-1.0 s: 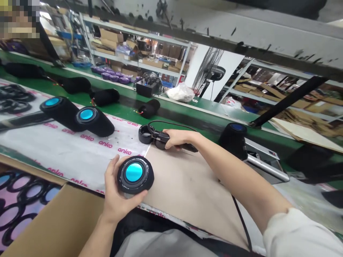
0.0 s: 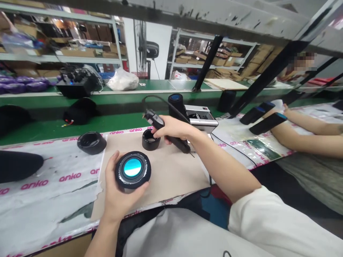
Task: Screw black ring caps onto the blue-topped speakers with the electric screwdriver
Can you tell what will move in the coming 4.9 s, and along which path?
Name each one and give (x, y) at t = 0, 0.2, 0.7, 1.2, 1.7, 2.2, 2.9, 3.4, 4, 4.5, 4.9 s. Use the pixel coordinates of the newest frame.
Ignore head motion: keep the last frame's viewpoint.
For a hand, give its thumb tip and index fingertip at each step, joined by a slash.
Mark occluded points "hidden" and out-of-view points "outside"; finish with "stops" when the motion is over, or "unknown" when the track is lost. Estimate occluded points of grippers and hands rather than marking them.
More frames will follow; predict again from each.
black electric screwdriver: (167, 131) (168, 138) (176, 134) (194, 164) (195, 151) (192, 152) (185, 152) (237, 134) (266, 102) (245, 108) (265, 101)
blue-topped black speaker: (133, 171) (133, 171) (145, 165) (165, 162) (168, 164) (169, 164) (170, 165) (170, 164) (190, 153) stops
black ring cap: (151, 135) (151, 135) (159, 128) (172, 158) (174, 159) (175, 160) (173, 162) (173, 160) (196, 150) stops
left hand: (145, 180)/(116, 153) (145, 183)/(120, 151) (157, 176)/(134, 150) (176, 174)/(150, 146) (178, 173)/(154, 145) (181, 175)/(155, 144) (186, 181)/(157, 144) (183, 173)/(164, 145) (200, 160)/(187, 138) stops
right hand: (154, 137)/(154, 128) (159, 142)/(156, 130) (165, 140)/(165, 130) (185, 172)/(182, 158) (183, 173)/(177, 143) (182, 174)/(174, 150) (180, 174)/(169, 145) (225, 124)/(224, 124) (265, 90)/(239, 110) (240, 98)/(228, 121) (259, 91)/(238, 111)

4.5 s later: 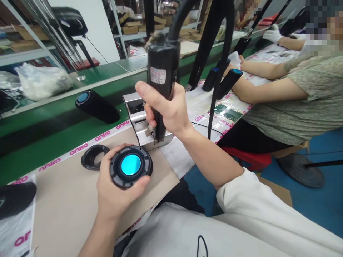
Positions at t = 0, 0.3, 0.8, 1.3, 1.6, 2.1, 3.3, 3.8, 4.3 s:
black electric screwdriver: (161, 89) (174, 70) (160, 92) hidden hidden hidden hidden hidden hidden
black ring cap: (131, 166) (131, 166) (131, 165) (132, 163) (132, 163) (131, 164) (122, 167) (127, 164) (131, 162)
left hand: (149, 172)/(124, 147) (149, 172)/(124, 147) (148, 170)/(124, 147) (146, 169)/(124, 147) (147, 168)/(124, 147) (147, 169)/(125, 147) (149, 191)/(126, 147) (150, 175)/(137, 162) (149, 173)/(124, 146)
right hand: (136, 75)/(155, 113) (142, 54)/(154, 96) (130, 71)/(160, 108) unknown

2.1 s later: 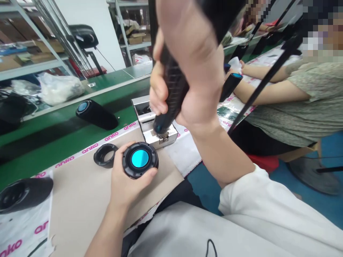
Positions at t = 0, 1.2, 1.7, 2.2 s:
black ring cap: (140, 159) (132, 161) (136, 159) (140, 158)
left hand: (154, 164)/(134, 145) (157, 180)/(134, 145) (157, 170)/(144, 159) (156, 167)/(133, 144)

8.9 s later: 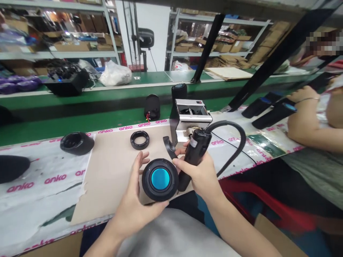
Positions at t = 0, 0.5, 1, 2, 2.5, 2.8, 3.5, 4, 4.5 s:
black electric screwdriver: (193, 157) (213, 159) (196, 178) (183, 154) (186, 154) (188, 153) (200, 150) (286, 93) (239, 96)
blue-topped black speaker: (160, 181) (163, 179) (163, 174) (164, 163) (165, 163) (165, 163) (165, 163) (183, 154) (183, 154)
black ring cap: (170, 148) (184, 150) (167, 163) (163, 162) (164, 162) (164, 162) (162, 163) (176, 155) (176, 154)
left hand: (165, 196)/(141, 152) (173, 208)/(167, 156) unknown
right hand: (171, 158)/(184, 146) (187, 162)/(200, 147) (182, 183)/(180, 164) (171, 179)/(173, 155) (171, 178)/(170, 150) (170, 178)/(170, 149) (185, 163)/(184, 137) (295, 79)/(250, 98) (239, 88)/(218, 105)

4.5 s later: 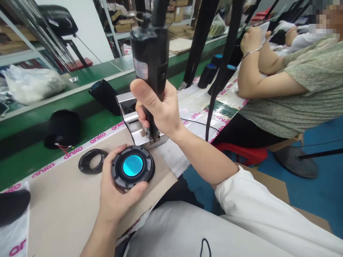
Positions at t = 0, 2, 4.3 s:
black electric screwdriver: (151, 79) (101, 49) hidden
blue-topped black speaker: (133, 168) (137, 162) (139, 157)
black ring cap: (133, 166) (137, 159) (139, 156)

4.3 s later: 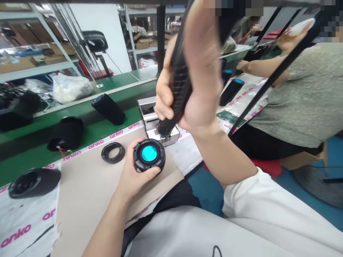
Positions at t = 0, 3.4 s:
blue-topped black speaker: (149, 156) outside
black ring cap: (149, 154) outside

